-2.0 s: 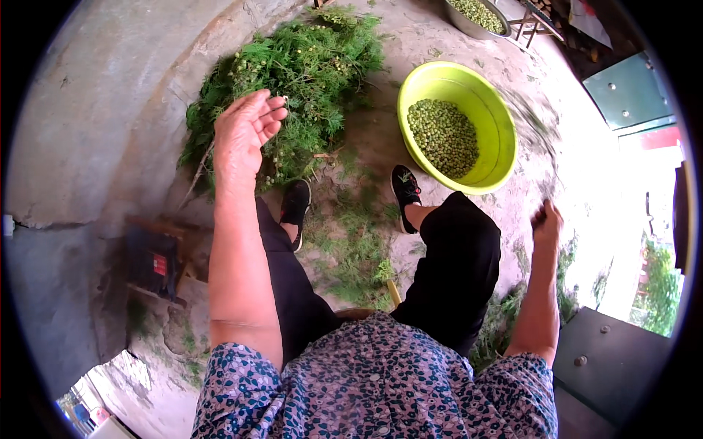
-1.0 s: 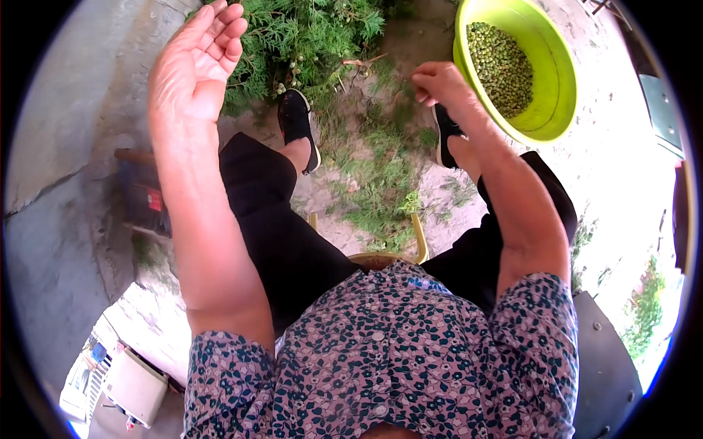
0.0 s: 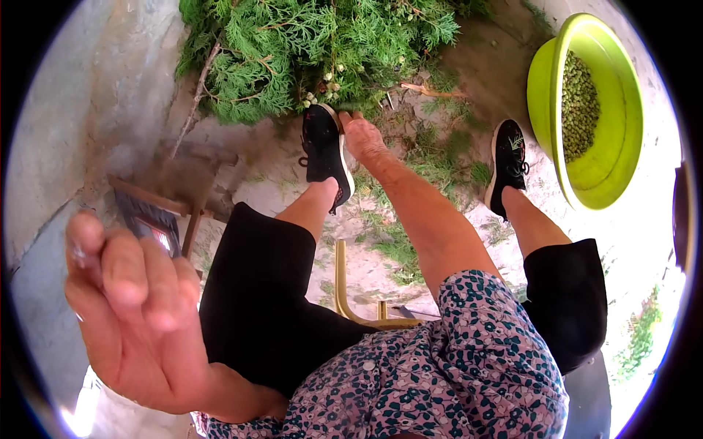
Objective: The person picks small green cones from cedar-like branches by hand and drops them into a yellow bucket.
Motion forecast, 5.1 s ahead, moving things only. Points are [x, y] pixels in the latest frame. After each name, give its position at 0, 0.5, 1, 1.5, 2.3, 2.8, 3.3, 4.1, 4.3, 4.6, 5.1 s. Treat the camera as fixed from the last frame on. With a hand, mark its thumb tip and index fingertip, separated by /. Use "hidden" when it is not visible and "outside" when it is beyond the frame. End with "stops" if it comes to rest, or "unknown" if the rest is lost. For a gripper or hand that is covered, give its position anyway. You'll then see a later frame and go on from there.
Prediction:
small cedar sprig with cones: [351, 108] [371, 142] [353, 143] [505, 252] [534, 136] [556, 124] [522, 110] [509, 101] [510, 108] [514, 90] [530, 102]
left hand: [70, 277]/[92, 196] [68, 274]/[88, 185] [248, 200]/[281, 119] [453, 313]/[494, 223] [500, 171]/[500, 135] [524, 192]/[519, 168] [498, 123]/[497, 90] [510, 128]/[514, 97] [521, 166]/[524, 141] [511, 160]/[511, 149] [534, 186]/[523, 173]
right hand: [352, 130]/[345, 118] [370, 160]/[371, 154] [385, 177]/[377, 145] [526, 270]/[528, 225] [546, 182]/[536, 99] [601, 138]/[576, 110] [549, 170]/[575, 144] [585, 144]/[560, 109] [581, 152]/[528, 123] [569, 139]/[515, 130] [599, 123]/[527, 119]

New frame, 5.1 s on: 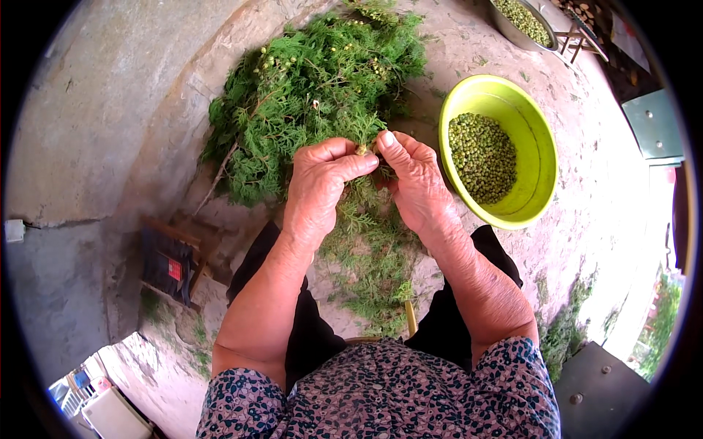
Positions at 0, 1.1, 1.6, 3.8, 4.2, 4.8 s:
small cedar sprig with cones: [365, 138] [356, 151] [349, 155] hidden hidden hidden
left hand: [374, 159]/[372, 159] [361, 163]/[354, 170] [346, 136]/[345, 136] unknown
right hand: [387, 132]/[373, 146] [356, 155]/[361, 159] [420, 120]/[411, 122] [379, 212]/[372, 195] [376, 257]/[367, 234] [337, 231]/[331, 217]

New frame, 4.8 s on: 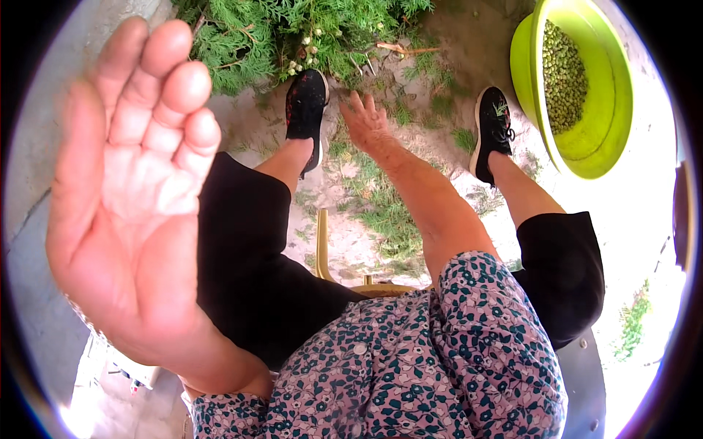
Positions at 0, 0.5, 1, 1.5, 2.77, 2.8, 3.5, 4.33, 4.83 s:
forked cedar branch with green cones: hidden hidden hidden hidden [429, 60] [433, 61] [408, 41] [513, 65] [526, 95]
left hand: [88, 105]/[148, 35] [90, 121]/[153, 41] [74, 140]/[156, 63] [90, 142]/[146, 79] [129, 102]/[206, 52] [153, 71]/[224, 42] outside [523, 146]/[509, 99] [519, 20]/[512, 16]
right hand: [359, 127]/[353, 110] [393, 152]/[392, 151] [404, 87]/[397, 75] [420, 37]/[421, 30] [416, 82]/[409, 83] [420, 83]/[413, 84] [444, 76]/[435, 64] [584, 138]/[575, 90] [651, 107]/[619, 58]

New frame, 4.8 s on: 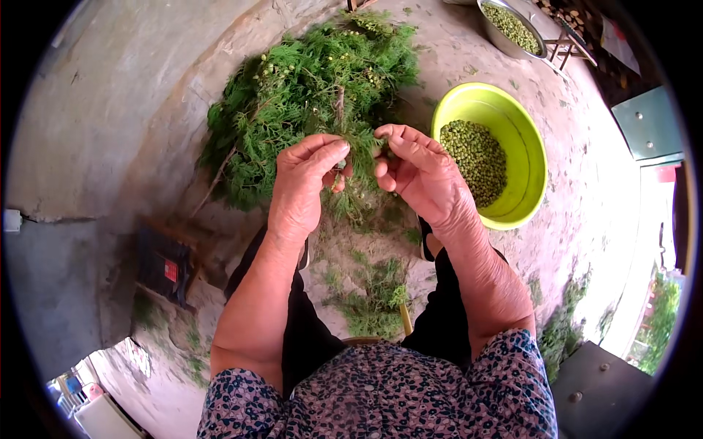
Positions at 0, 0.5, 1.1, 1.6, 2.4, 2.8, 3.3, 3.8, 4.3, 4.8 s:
forked cedar branch with green cones: [354, 159] [355, 156] [368, 162] [360, 149] [372, 133] [332, 118] [300, 118] [343, 141] [366, 155] [362, 150]
left hand: [344, 144]/[349, 143] [357, 137]/[364, 138] [364, 141]/[367, 142] [333, 125]/[335, 132] [319, 126]/[324, 122] [348, 130]/[353, 134] [305, 116]/[307, 119] [356, 156]/[364, 152] [375, 171]/[381, 153] [377, 152]/[377, 145]
right hand: [397, 135]/[382, 133] [366, 164]/[370, 148] [386, 150]/[379, 155] [522, 136]/[545, 129] [442, 117]/[430, 123] [443, 129]/[432, 132] [362, 185]/[347, 208] [379, 148]/[372, 139] [377, 134]/[386, 123] [376, 138]/[382, 126]

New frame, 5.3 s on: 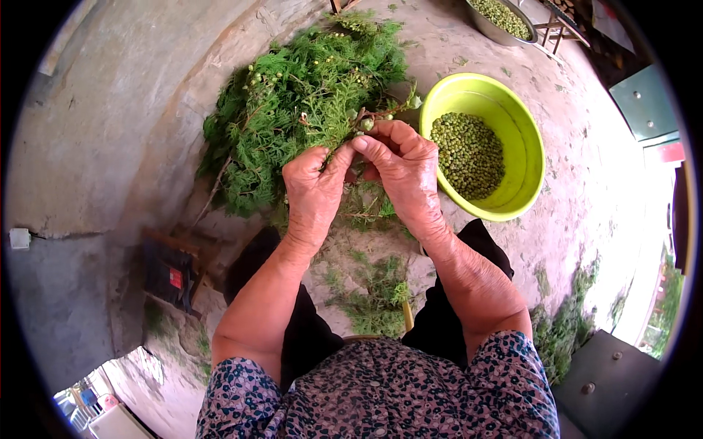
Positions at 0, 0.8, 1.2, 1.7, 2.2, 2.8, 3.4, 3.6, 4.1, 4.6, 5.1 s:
forked cedar branch with green cones: [349, 148] [382, 268] [364, 326] [362, 346] [382, 336] [411, 313] [411, 311] [395, 317] [385, 309] [382, 315] [369, 319]
left hand: [348, 148]/[349, 155] [376, 251]/[379, 254] [366, 308]/[359, 323] [357, 326]/[349, 334] [397, 305]/[396, 292] [416, 268]/[409, 260] [424, 295]/[413, 284] [411, 290]/[402, 285] [392, 274]/[386, 255] [381, 296]/[372, 280] [364, 297]/[353, 295]
right hand: [361, 140]/[364, 133] [418, 233]/[406, 226] [375, 296]/[375, 288] [388, 306]/[373, 302] [408, 291]/[397, 292] [444, 293]/[440, 275] [419, 298]/[420, 281] [412, 291]/[414, 279] [451, 271]/[435, 256] [422, 267]/[414, 264] [445, 240]/[438, 236]

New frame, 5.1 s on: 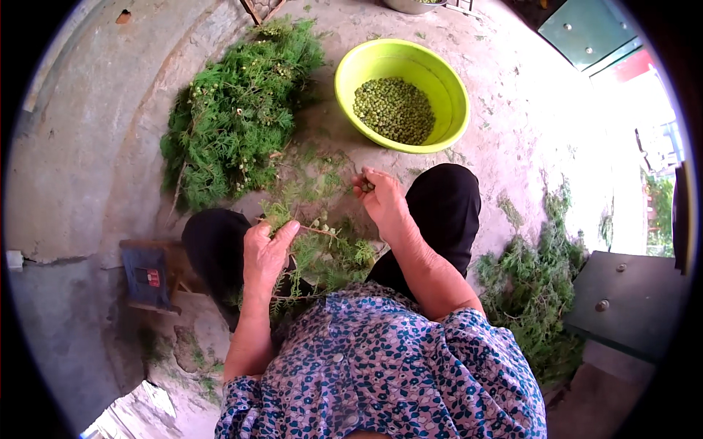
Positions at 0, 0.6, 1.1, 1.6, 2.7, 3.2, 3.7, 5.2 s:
forked cedar branch with green cones: [308, 247] [285, 240] [295, 232] [303, 233] [294, 234] [301, 218] [307, 218] [308, 216]
left hand: [294, 223]/[289, 229] [266, 202]/[265, 199] [284, 210]/[285, 208] [305, 210]/[296, 210] [302, 218]/[292, 210] [312, 198]/[309, 196] [312, 196]/[309, 196] [316, 197]/[319, 205]
right hand: [370, 169]/[365, 168] [342, 164]/[333, 161] [326, 179]/[321, 181] [327, 180]/[317, 184] [311, 189]/[305, 185] [312, 187]/[310, 185] [327, 185]/[320, 191] [318, 198]/[316, 199]

